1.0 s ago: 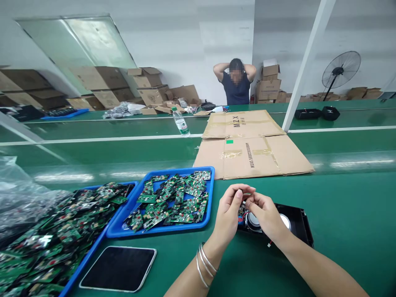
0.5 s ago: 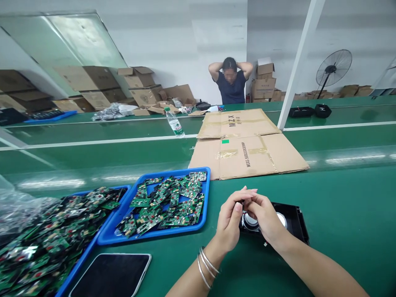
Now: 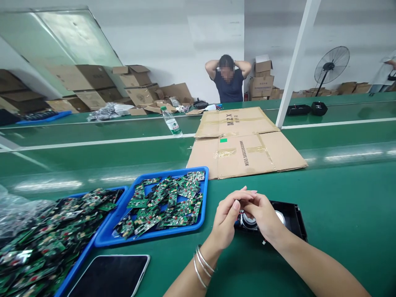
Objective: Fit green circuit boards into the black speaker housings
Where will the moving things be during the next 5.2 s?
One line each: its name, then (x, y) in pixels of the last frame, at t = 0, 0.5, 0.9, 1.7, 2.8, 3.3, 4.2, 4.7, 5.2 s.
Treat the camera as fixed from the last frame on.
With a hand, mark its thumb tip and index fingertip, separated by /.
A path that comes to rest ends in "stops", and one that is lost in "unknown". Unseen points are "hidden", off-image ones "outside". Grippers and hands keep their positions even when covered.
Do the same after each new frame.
small green circuit board: (226, 203) (222, 201) (256, 220) (261, 219) (246, 209) (255, 214) (258, 216) (263, 222) (264, 218)
left hand: (238, 202)/(251, 202) (233, 204)/(233, 203) (258, 226)/(254, 228) (258, 224)/(258, 228) (251, 211)/(253, 213) (255, 214)/(259, 208) (258, 218)/(264, 215) (259, 224)/(269, 224) (262, 223)/(269, 223)
right hand: (238, 202)/(242, 208) (258, 200)/(254, 205) (265, 232)/(260, 238) (263, 227)/(262, 233) (270, 216)/(270, 212) (266, 225)/(263, 229) (266, 226)/(261, 231) (264, 225)/(269, 219) (265, 223)/(273, 227)

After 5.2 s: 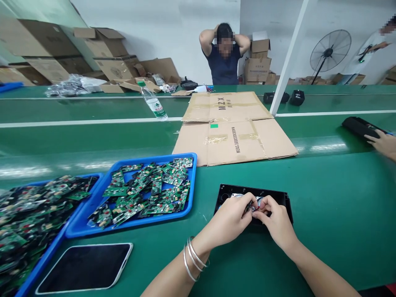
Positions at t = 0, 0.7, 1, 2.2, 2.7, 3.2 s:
black speaker housing with two drivers: (254, 205) (254, 204) (254, 206) (269, 199) (310, 203) (381, 209)
small green circuit board: (252, 205) (232, 195) (237, 204) hidden hidden hidden
left hand: (250, 210)/(257, 211) (240, 202)/(239, 195) (244, 194)/(233, 201) (236, 192)/(234, 192) (229, 192)/(228, 194) (258, 202)/(253, 203)
right hand: (253, 210)/(261, 213) (266, 207)/(265, 197) (256, 227)/(253, 196) (277, 208)/(277, 194) unknown

